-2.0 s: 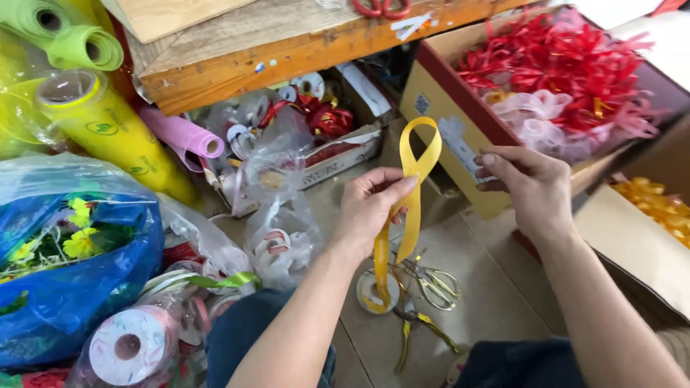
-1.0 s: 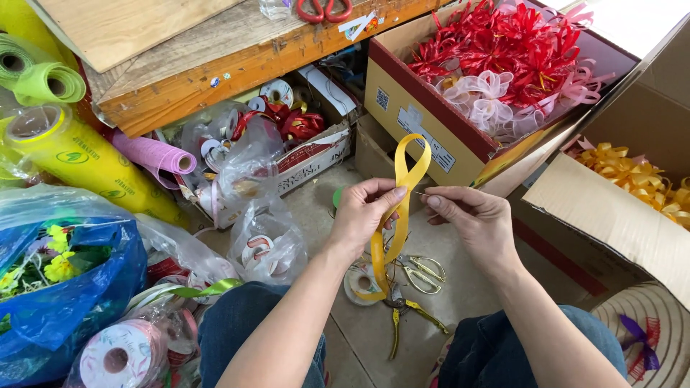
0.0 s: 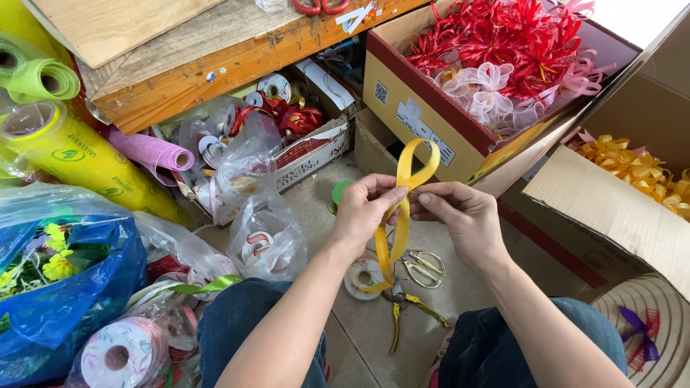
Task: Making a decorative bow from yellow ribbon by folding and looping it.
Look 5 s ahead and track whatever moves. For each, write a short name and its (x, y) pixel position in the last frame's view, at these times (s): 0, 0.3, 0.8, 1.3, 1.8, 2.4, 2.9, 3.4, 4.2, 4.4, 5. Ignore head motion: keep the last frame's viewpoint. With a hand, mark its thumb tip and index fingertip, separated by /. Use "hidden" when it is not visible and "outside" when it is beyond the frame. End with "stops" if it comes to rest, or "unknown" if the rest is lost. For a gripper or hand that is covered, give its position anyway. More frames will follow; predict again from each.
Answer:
yellow ribbon bow: (404, 190) (405, 189) (408, 190) (415, 191) (420, 191) (449, 179) (497, 166) (445, 202) (435, 203) stops
thin wire tie: (413, 193) (415, 191) (416, 190) (415, 189) (417, 185) (444, 173) (438, 187) (432, 201) (423, 201) (421, 203) hidden
left hand: (405, 191)/(404, 186) (403, 187)/(402, 187) (404, 187)/(406, 184) (413, 193)/(413, 189) (420, 193)/(419, 192) (425, 200)/(424, 193) (392, 234)/(402, 232) (419, 204)/(418, 194) (412, 218)/(412, 187) (411, 219)/(414, 188) (421, 217)/(418, 183)
right hand: (417, 195)/(416, 188) (425, 192)/(423, 184) (426, 193)/(423, 185) (427, 194)/(417, 184) (422, 187)/(412, 186) (448, 171)/(446, 180) (512, 160)/(504, 161) (444, 195)/(436, 197) (433, 197)/(428, 204) (431, 199)/(426, 205) (436, 193)/(431, 202)

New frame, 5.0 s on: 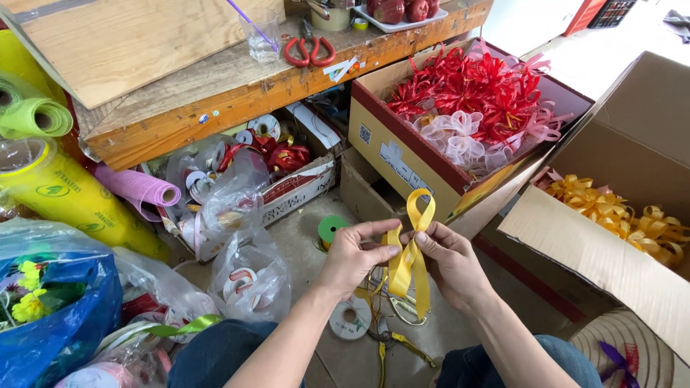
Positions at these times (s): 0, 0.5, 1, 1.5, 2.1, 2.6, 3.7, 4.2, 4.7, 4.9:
yellow ribbon bow: (413, 239) (407, 241) (409, 246) (491, 277) (445, 236) (420, 246) (415, 241) (410, 240) (402, 241) (400, 242)
white spool of yellow ribbon: (349, 317) (349, 317) (349, 317) (349, 317) (352, 324) (342, 335) stops
left hand: (402, 252)/(399, 220) (403, 255)/(404, 220) (408, 259)/(410, 223) (406, 285)/(420, 283) (352, 220)/(362, 201) (381, 246)/(388, 230) (393, 251)/(388, 227) (394, 250)/(390, 222) (389, 261)/(395, 229) (389, 261)/(397, 227)
right hand: (415, 230)/(411, 238) (401, 236)/(404, 244) (409, 245)/(401, 243) (492, 284)/(481, 290) (443, 250)/(442, 251) (420, 249)/(413, 246) (420, 240)/(408, 240) (413, 240)/(401, 241) (400, 241)/(393, 243) (396, 237)/(391, 243)

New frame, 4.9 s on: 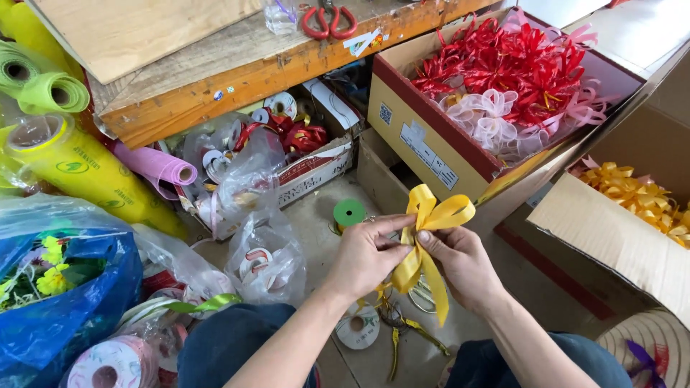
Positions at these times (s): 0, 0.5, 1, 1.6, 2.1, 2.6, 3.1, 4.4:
yellow ribbon bow: (422, 231) (423, 234) (419, 245) (415, 249) (439, 227) (508, 197) (605, 207) (448, 237)
white spool of yellow ribbon: (357, 324) (357, 324) (357, 324) (357, 324) (357, 324) (357, 324) (380, 299) (371, 300)
left hand: (409, 251)/(418, 215) (412, 253)/(416, 205) (382, 202)/(387, 207) (391, 207)/(398, 200) (414, 259)/(417, 236) (415, 298)/(421, 287) (433, 155)/(452, 146) (416, 258)/(405, 238)
right hand: (417, 225)/(410, 231) (413, 236)/(409, 234) (412, 253)/(401, 247) (412, 256)/(400, 245) (436, 218)/(426, 219) (506, 188)/(502, 181) (617, 185)/(617, 176) (444, 233)/(435, 232)

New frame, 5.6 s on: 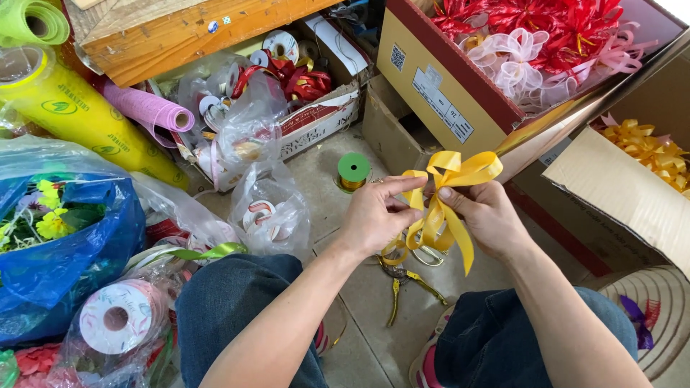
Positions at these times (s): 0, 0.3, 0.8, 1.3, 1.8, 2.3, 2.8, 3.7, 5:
yellow ribbon bow: (442, 191) (448, 189) (432, 195) (456, 200) (619, 239) hidden (504, 168) (471, 184) (450, 194)
left hand: (416, 217)/(425, 177) (416, 215)/(421, 174) (414, 219)/(425, 176) (406, 195)/(418, 164) (424, 267)/(442, 264) unknown
right hand: (437, 188)/(431, 182) (437, 182)/(433, 183) (425, 190)/(424, 186) (438, 201)/(426, 196) (619, 248)/(592, 240) unknown

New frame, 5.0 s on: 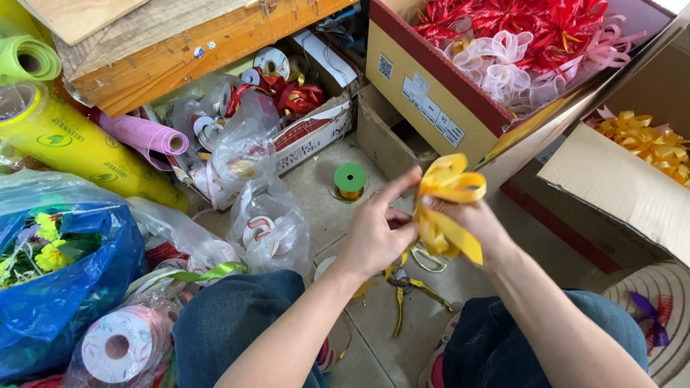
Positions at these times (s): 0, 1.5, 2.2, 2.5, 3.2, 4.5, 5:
yellow ribbon bow: (437, 203) (448, 200) (440, 201) (436, 204) (422, 206) hidden (556, 257)
white spool of yellow ribbon: (332, 275) (332, 275) (332, 275) (332, 275) (332, 275) (374, 233) (439, 236)
left hand: (416, 228)/(419, 171) (404, 221)/(407, 185) (402, 229)/(410, 191) (403, 230)/(409, 187) (402, 232)/(410, 187) (302, 175)/(313, 168) (351, 242)/(349, 182)
right hand: (420, 202)/(423, 186) (441, 200)/(435, 195) (428, 200)/(425, 196) (421, 202)/(421, 197) (410, 209)/(414, 191) unknown

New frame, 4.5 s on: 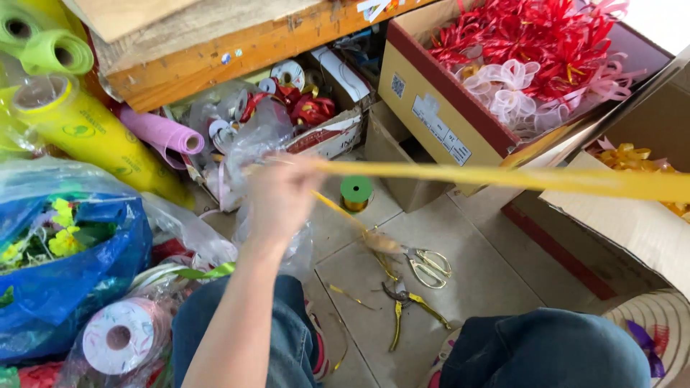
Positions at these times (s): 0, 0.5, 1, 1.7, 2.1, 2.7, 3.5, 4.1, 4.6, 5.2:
yellow ribbon bow: hidden (558, 277) (601, 273) (465, 211) (459, 214) (462, 215) (444, 216) (476, 200) (516, 193) (461, 215)
white spool of yellow ribbon: (383, 244) (445, 246) stops
left hand: (319, 182)/(330, 176) (367, 246)/(370, 190) (450, 258)/(466, 248) (415, 204)/(427, 191) (431, 232)/(431, 197) (436, 229)/(431, 194) (426, 234)/(436, 197) (427, 250)/(415, 178) (403, 230)/(414, 226) (420, 229)/(416, 209)

